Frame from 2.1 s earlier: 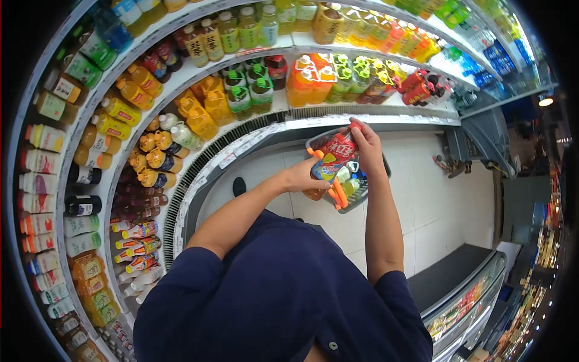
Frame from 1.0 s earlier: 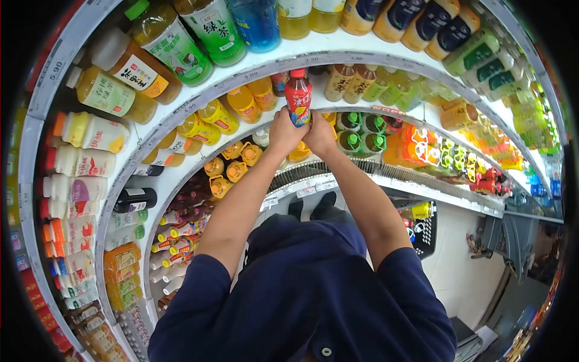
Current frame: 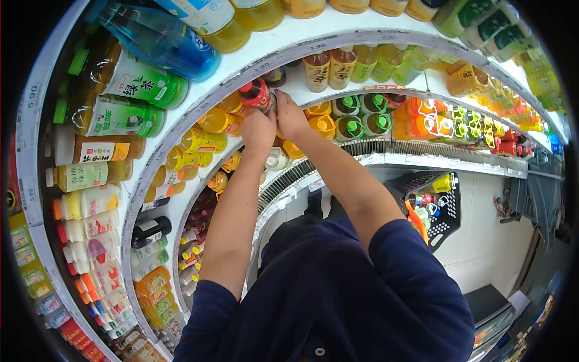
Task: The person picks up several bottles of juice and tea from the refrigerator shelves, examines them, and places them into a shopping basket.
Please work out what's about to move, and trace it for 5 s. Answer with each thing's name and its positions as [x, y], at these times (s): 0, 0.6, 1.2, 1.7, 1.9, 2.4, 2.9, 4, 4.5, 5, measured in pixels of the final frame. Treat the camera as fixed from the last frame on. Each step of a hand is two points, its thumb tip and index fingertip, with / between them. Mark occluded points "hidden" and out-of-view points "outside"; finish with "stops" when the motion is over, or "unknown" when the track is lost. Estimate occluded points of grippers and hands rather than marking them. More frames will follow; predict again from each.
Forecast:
red-label iced tea bottle: hidden [422, 200] [422, 200] [422, 200] [420, 198] [430, 200] [461, 205] [294, 88] [285, 82] [283, 81]
small orange juice bottle: [220, 122] [220, 122] [220, 122] [220, 122] [220, 122] [220, 122] [220, 122] [220, 122] [220, 122] [208, 123]
left hand: [273, 109]/[259, 116] [279, 111]/[260, 114] [345, 157]/[337, 153] [439, 216]/[438, 214] [429, 209]/[428, 204] [425, 214]/[426, 200] [453, 218]/[453, 202] [293, 128]/[280, 118] [239, 118]/[227, 115] [233, 89]/[228, 95]
right hand: [275, 113]/[278, 93] [368, 216]/[371, 210] [434, 227]/[436, 224] [429, 207]/[430, 207] [433, 196]/[437, 198] [437, 203]/[441, 202] [477, 206]/[481, 197] [294, 117]/[307, 99] [280, 98]/[293, 81] [259, 119]/[279, 106]

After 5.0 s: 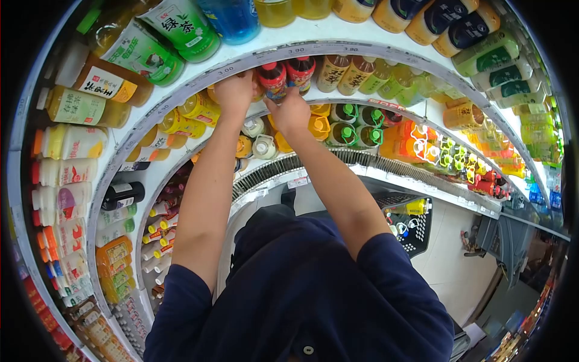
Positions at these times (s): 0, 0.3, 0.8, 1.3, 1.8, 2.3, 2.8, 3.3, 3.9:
black shopping basket with orange handle: [405, 222] [405, 222] [405, 222] [405, 222] [405, 222] [405, 222] [405, 222] [405, 222] [408, 236]
small orange juice bottle: [254, 89] [254, 89] [248, 86] [240, 81] [239, 81] [247, 87] stops
left hand: [253, 65]/[245, 70] [252, 71]/[240, 70] [238, 111]/[223, 112] [240, 100]/[222, 104] [238, 102]/[220, 105] [244, 114]/[229, 111] [286, 101]/[275, 107] [328, 145]/[318, 149] [403, 268]/[401, 265]
right hand: [267, 102]/[289, 95] [269, 98]/[292, 94] [248, 109]/[262, 95] [231, 80]/[249, 80] [229, 79]/[246, 80] [251, 118]/[259, 94] [310, 175]/[312, 166] [380, 241]/[386, 235] [388, 274]/[391, 274]

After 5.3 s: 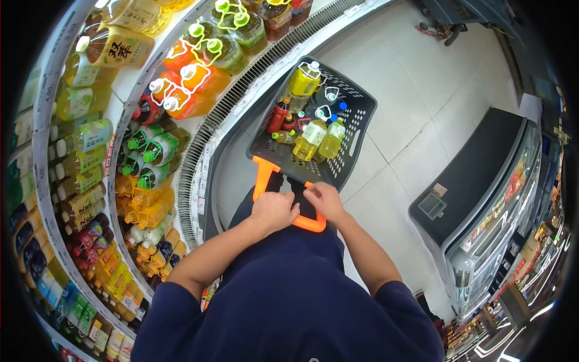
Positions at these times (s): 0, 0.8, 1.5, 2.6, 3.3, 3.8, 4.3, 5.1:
large pale-label tea bottle with white cap: [310, 138] [312, 138] [303, 155] [144, 177] [122, 156] [91, 99] [92, 85] [95, 85]
left hand: [297, 206]/[286, 204] [304, 161]/[297, 157] [307, 209]/[281, 157] [172, 196]/[142, 179] [137, 173]/[140, 157] [117, 119]/[115, 111] [114, 96]/[106, 93] [188, 126]/[182, 119]
right hand: [304, 195]/[309, 191] [311, 131]/[326, 128] [306, 147]/[310, 111] [125, 160]/[147, 135] [107, 160]/[127, 123] [98, 130]/[114, 99] [99, 105]/[109, 73] [302, 157]/[310, 154]

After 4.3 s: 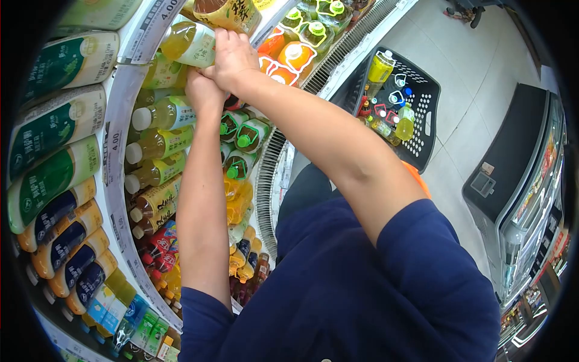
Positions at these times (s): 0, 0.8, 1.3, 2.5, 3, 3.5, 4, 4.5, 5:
yellow-green juice bottle with green cap: [405, 122] [405, 122] [406, 117] [407, 123] [387, 102] [253, 119] [208, 98] [190, 84] [181, 78]
left hand: [223, 61]/[205, 60] [319, 99]/[310, 93] [403, 143]/[401, 136] [400, 137]/[397, 129] [370, 131]/[357, 119] [265, 128]/[253, 119] [228, 109]/[188, 107] [204, 94]/[171, 91] [188, 89]/[152, 87]
right hand: [203, 69]/[219, 34] [403, 135]/[406, 132] [402, 125]/[411, 121] [401, 124]/[415, 125] [391, 121]/[395, 103] [277, 142]/[271, 103] [237, 125]/[239, 85] [211, 101]/[217, 68] [206, 101]/[217, 66]

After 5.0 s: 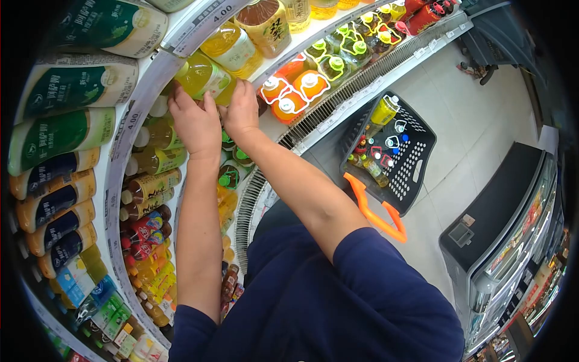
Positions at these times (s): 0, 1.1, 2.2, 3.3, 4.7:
black shopping basket with orange handle: [387, 152] [407, 151] [418, 150] [413, 164] [413, 164]
yellow tea bottle with green cap: [375, 171] [375, 171] [410, 160] hidden hidden
left hand: [209, 92]/[177, 79] [391, 193]/[386, 189] [405, 188]/[398, 168] outside outside
right hand: [220, 107]/[240, 77] [394, 193]/[397, 189] [403, 172]/[409, 157] [367, 12]/outside outside

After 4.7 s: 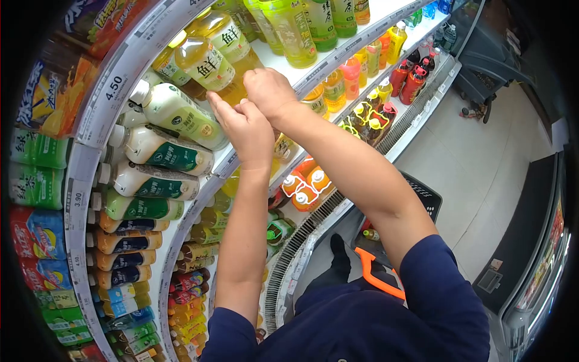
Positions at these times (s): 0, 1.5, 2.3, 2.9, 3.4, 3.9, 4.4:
black shopping basket with orange handle: [403, 217] [401, 218] [392, 230] stops
yellow tea bottle with green cap: [371, 234] [374, 233] [408, 232] [373, 225] [284, 109] [248, 54] [233, 58]
left hand: [242, 100]/[214, 95] [386, 246]/[385, 242] [400, 244]/[396, 227] [384, 255]/[377, 235] [324, 159]/[295, 149] [250, 93]/[227, 87] [249, 88]/[214, 84]
right hand: [247, 98]/[252, 88] [372, 232]/[370, 229] [422, 213]/[418, 213] [384, 203]/[375, 189] [305, 171]/[313, 142] [259, 105]/[267, 77] [252, 99]/[254, 72]

